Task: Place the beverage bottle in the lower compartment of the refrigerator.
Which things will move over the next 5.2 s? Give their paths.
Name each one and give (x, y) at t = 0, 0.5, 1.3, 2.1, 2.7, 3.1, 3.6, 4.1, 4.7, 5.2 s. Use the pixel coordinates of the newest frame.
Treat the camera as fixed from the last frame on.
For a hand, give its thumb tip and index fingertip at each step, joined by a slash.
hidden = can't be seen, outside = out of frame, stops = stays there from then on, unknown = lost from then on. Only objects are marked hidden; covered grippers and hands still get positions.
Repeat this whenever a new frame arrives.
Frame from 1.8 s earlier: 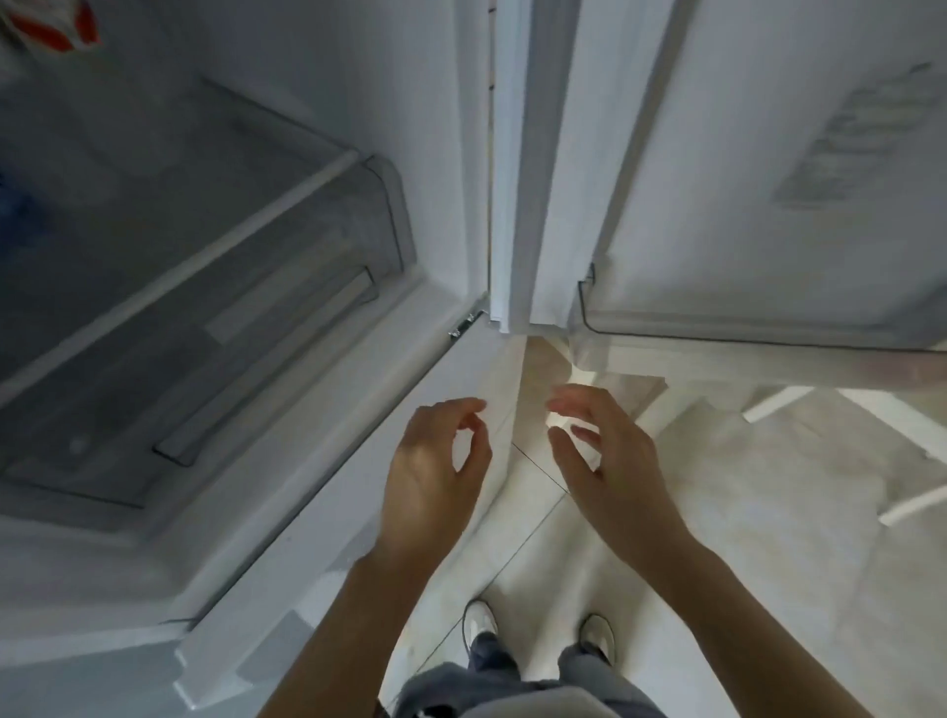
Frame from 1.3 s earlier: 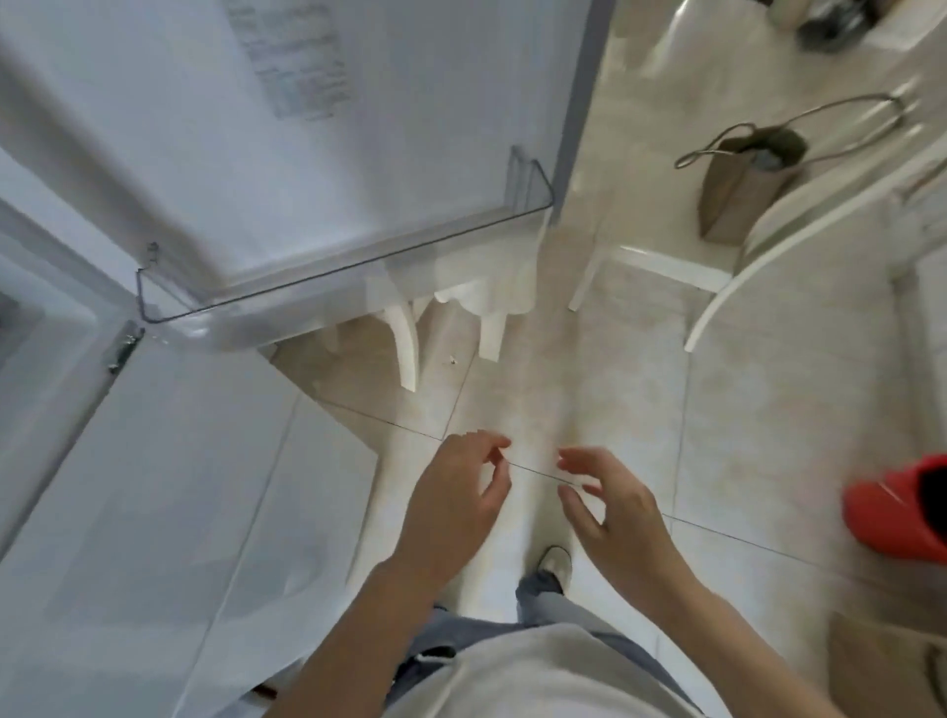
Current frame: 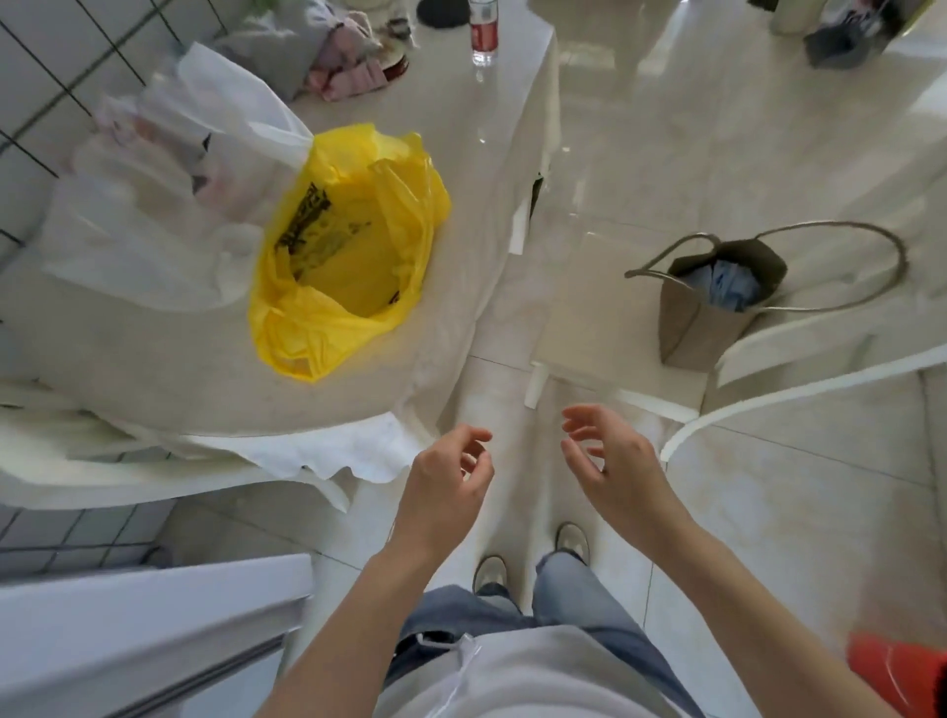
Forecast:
white plastic bag with red print: (170, 185) (170, 185) (170, 185) (170, 185) (174, 158) (168, 143) (155, 144) (156, 151) (151, 166) (157, 174)
left hand: (486, 448)/(492, 438) (496, 335)/(495, 325) (300, 238)/(302, 232) (223, 191)/(220, 188) (207, 238)/(191, 215) (153, 199)/(117, 214) (49, 247)/(24, 187) (84, 239)/(22, 191) (94, 238)/(16, 194) (104, 245)/(43, 222)
right hand: (565, 443)/(562, 417) (553, 285)/(540, 268) (356, 176)/(345, 171) (230, 122)/(212, 111) (234, 135)/(191, 108) (228, 120)/(179, 91) (206, 109)/(164, 102) (210, 111)/(152, 101) (149, 90)/(126, 83) (200, 98)/(166, 89)

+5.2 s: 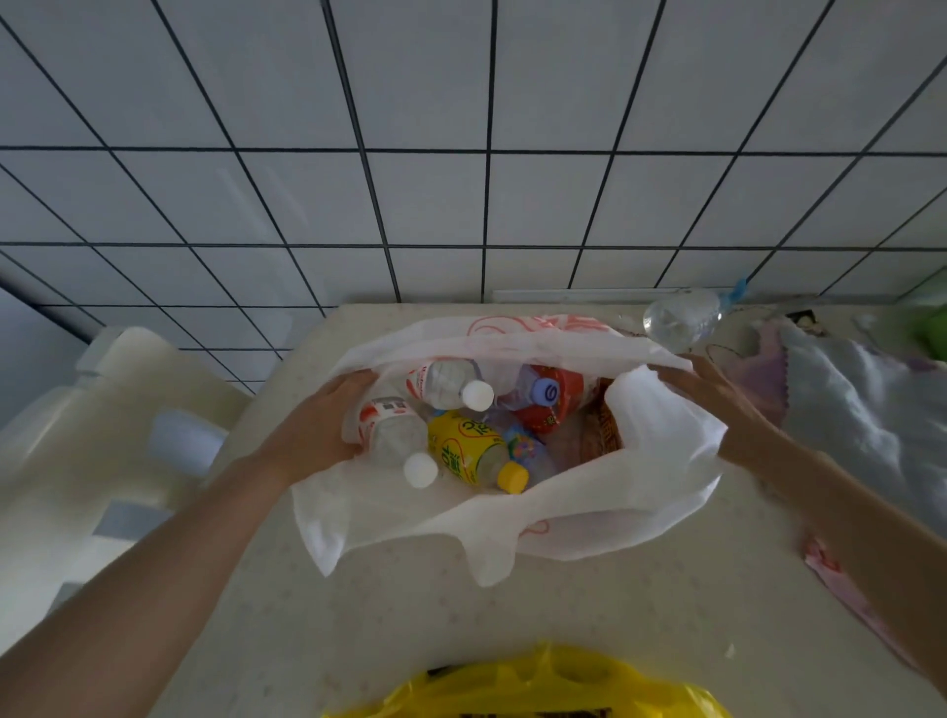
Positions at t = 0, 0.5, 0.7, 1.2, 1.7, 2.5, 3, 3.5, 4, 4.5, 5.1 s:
white plastic bag with red print: (503, 444) (521, 446) (522, 446) (532, 453) (531, 446) (531, 446) (531, 446) (531, 446) (531, 446) hidden hidden
clear water bottle with white cap and red label: (392, 434) (392, 434) (392, 434) (392, 434) (413, 449) (350, 501) outside hidden hidden hidden hidden
yellow-label beverage bottle: (473, 452) (473, 452) (473, 452) (473, 452) (475, 444) (455, 448) (470, 677) outside hidden hidden hidden
left hand: (367, 451)/(370, 371) (451, 537)/(445, 434) (408, 551)/(369, 428) (393, 520)/(375, 439) (398, 487)/(419, 435) (381, 487)/(352, 423) outside unknown
right hand: (662, 426)/(644, 378) (568, 490)/(563, 404) (615, 531)/(602, 430) (571, 511)/(597, 467) (515, 506)/(534, 481) (426, 471)/(463, 436) outside unknown

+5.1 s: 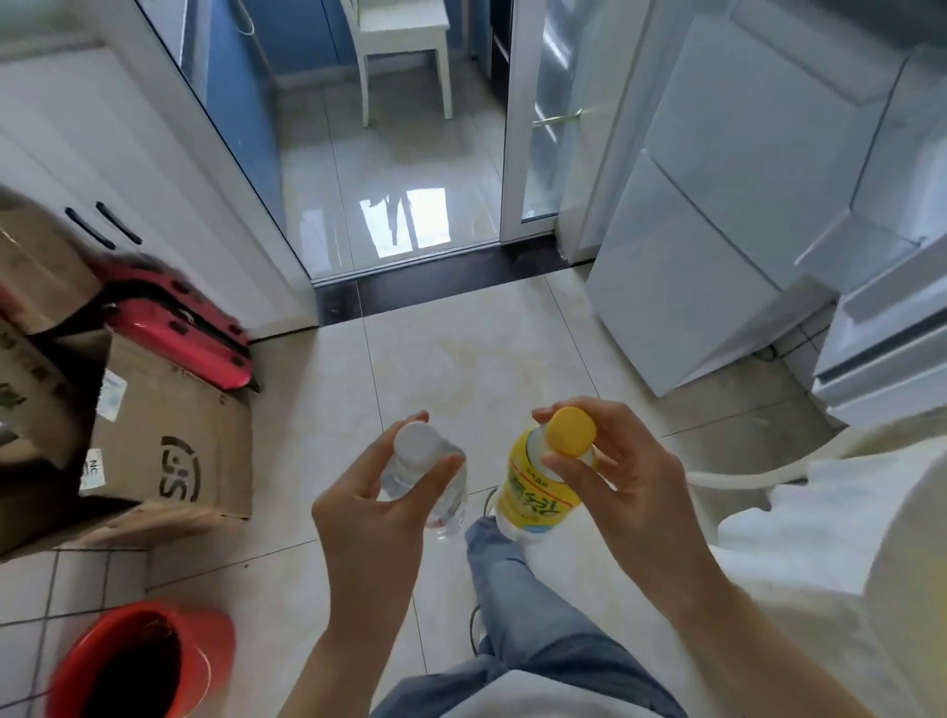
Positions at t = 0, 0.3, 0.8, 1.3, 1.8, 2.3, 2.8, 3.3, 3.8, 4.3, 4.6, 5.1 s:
clear water bottle with white cap and red label: (426, 481) (448, 270) (517, 74) outside outside outside outside outside outside outside stops
yellow-label beverage bottle: (543, 477) (531, 290) (582, 91) outside outside outside outside outside outside outside outside outside
left hand: (460, 463)/(427, 415) (472, 293)/(454, 258) (537, 111)/(523, 87) outside outside outside outside outside outside outside outside outside
right hand: (546, 455)/(553, 414) (542, 285)/(547, 263) (589, 110)/(598, 95) outside outside outside outside outside outside outside outside outside

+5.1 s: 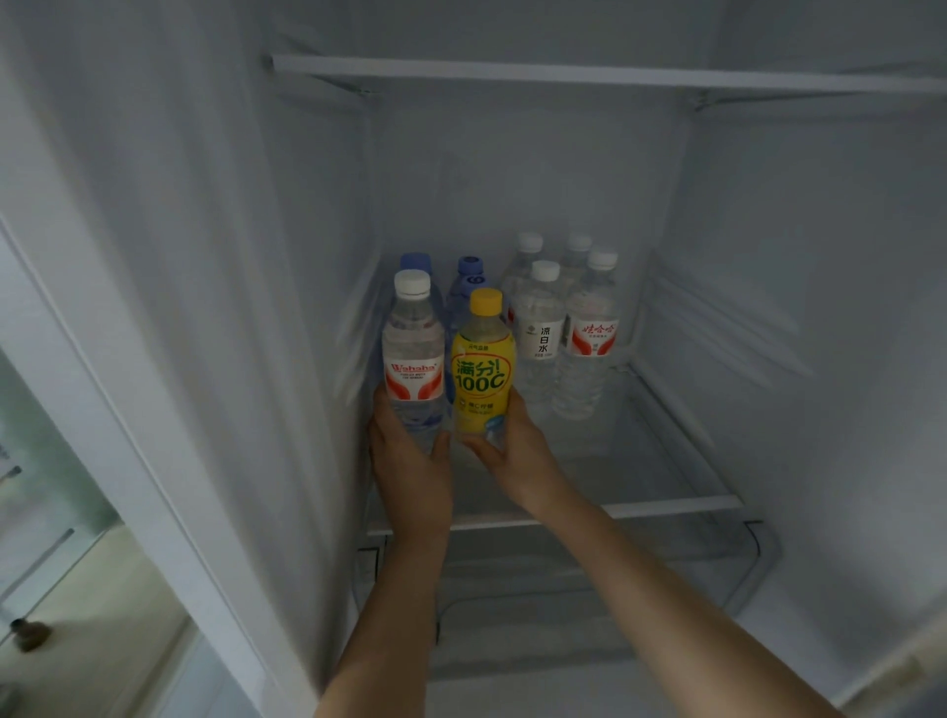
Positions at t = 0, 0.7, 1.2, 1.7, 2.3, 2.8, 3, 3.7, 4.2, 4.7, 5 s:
clear water bottle with white cap and red label: (414, 366) (413, 387) hidden hidden hidden hidden hidden hidden hidden hidden hidden
yellow-label beverage bottle: (482, 373) (480, 392) hidden hidden hidden hidden hidden hidden hidden hidden hidden
left hand: (447, 431)/(385, 386) (558, 621)/(563, 571) outside unknown
right hand: (461, 435)/(485, 385) (619, 639)/(640, 579) outside unknown

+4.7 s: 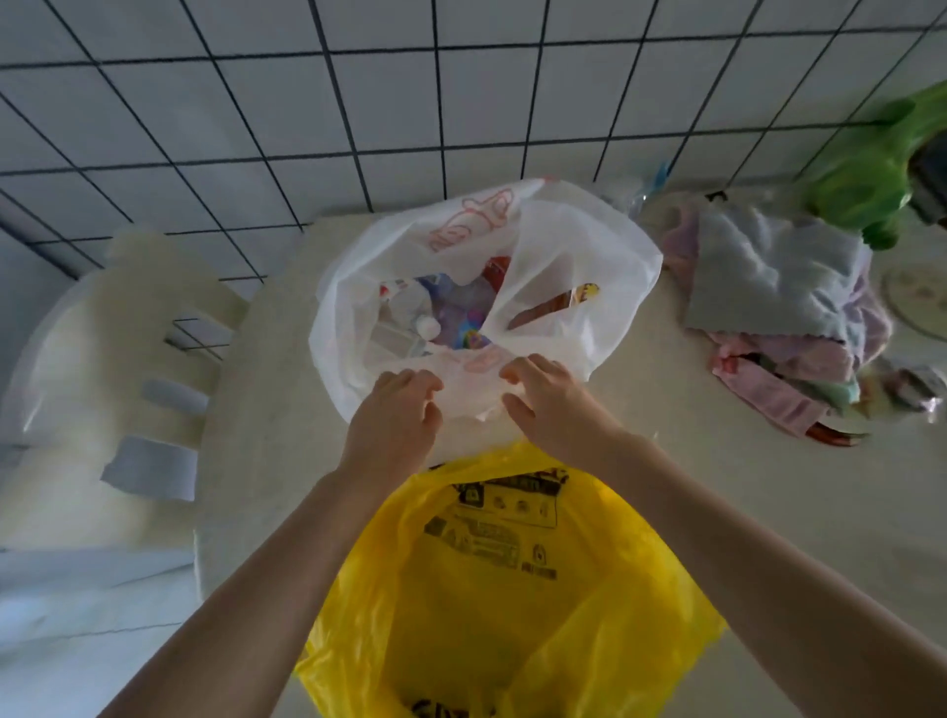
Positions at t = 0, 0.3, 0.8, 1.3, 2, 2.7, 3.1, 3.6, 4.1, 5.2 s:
clear water bottle with white cap and red label: (407, 311) (407, 311) (405, 303) (406, 298) (417, 308) (451, 308) (464, 309) (429, 296) (328, 549) hidden
bluish water bottle with purple cap and colorful label: (468, 323) (468, 323) (468, 323) (491, 334) (500, 318) (523, 339) (518, 348) (533, 314) (498, 492) hidden
left hand: (429, 400)/(439, 382) (417, 387)/(427, 366) (426, 346)/(443, 306) (420, 342)/(433, 311) (426, 333)/(432, 319) (472, 299)/(451, 263) (485, 311)/(451, 260) (474, 305)/(409, 251) (380, 551)/(261, 515) unknown
right hand: (505, 394)/(502, 373) (490, 328)/(480, 311) (523, 339)/(521, 335) (534, 359)/(532, 333) (546, 332)/(536, 290) (510, 363)/(518, 312) (503, 376)/(517, 312) (501, 346)/(537, 268) (476, 540)/(489, 434) unknown

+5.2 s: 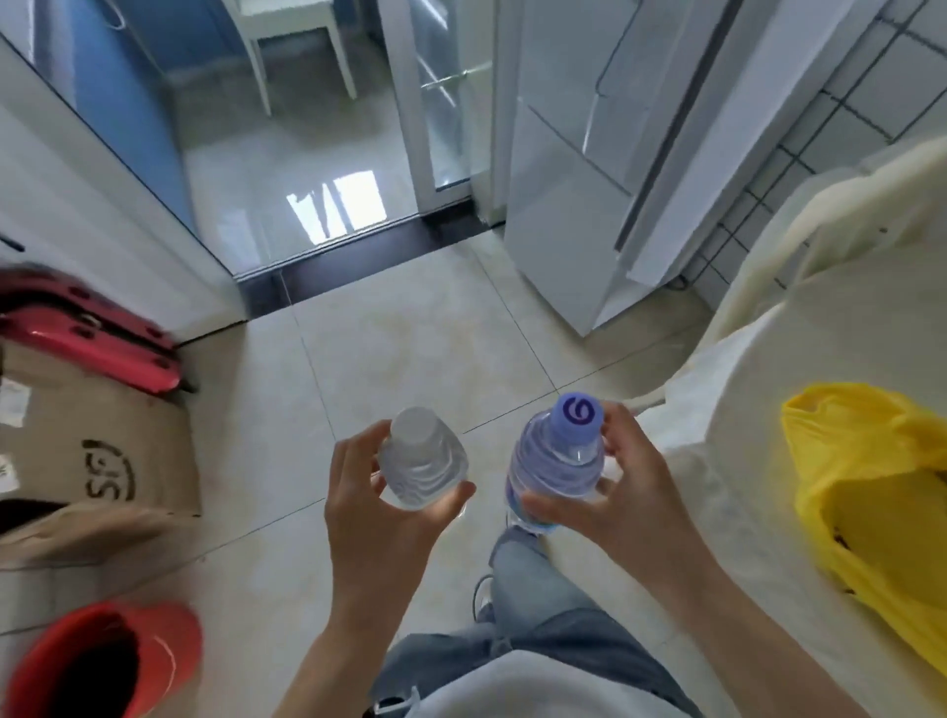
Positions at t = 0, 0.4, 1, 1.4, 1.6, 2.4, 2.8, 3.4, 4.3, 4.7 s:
clear water bottle with white cap and red label: (423, 460) (296, 367) (258, 139) (250, 49) (277, 29) outside outside outside outside outside
bluish water bottle with purple cap and colorful label: (555, 463) (421, 329) (343, 145) (317, 63) (335, 40) outside outside outside outside outside
left hand: (476, 494)/(405, 429) (351, 382)/(267, 345) (301, 158)/(236, 111) (278, 80)/(241, 23) (298, 59)/(272, 3) outside outside outside outside outside
right hand: (525, 502)/(557, 416) (400, 369)/(421, 291) (320, 164)/(349, 119) (291, 75)/(332, 46) (310, 49)/(352, 24) outside outside outside outside outside

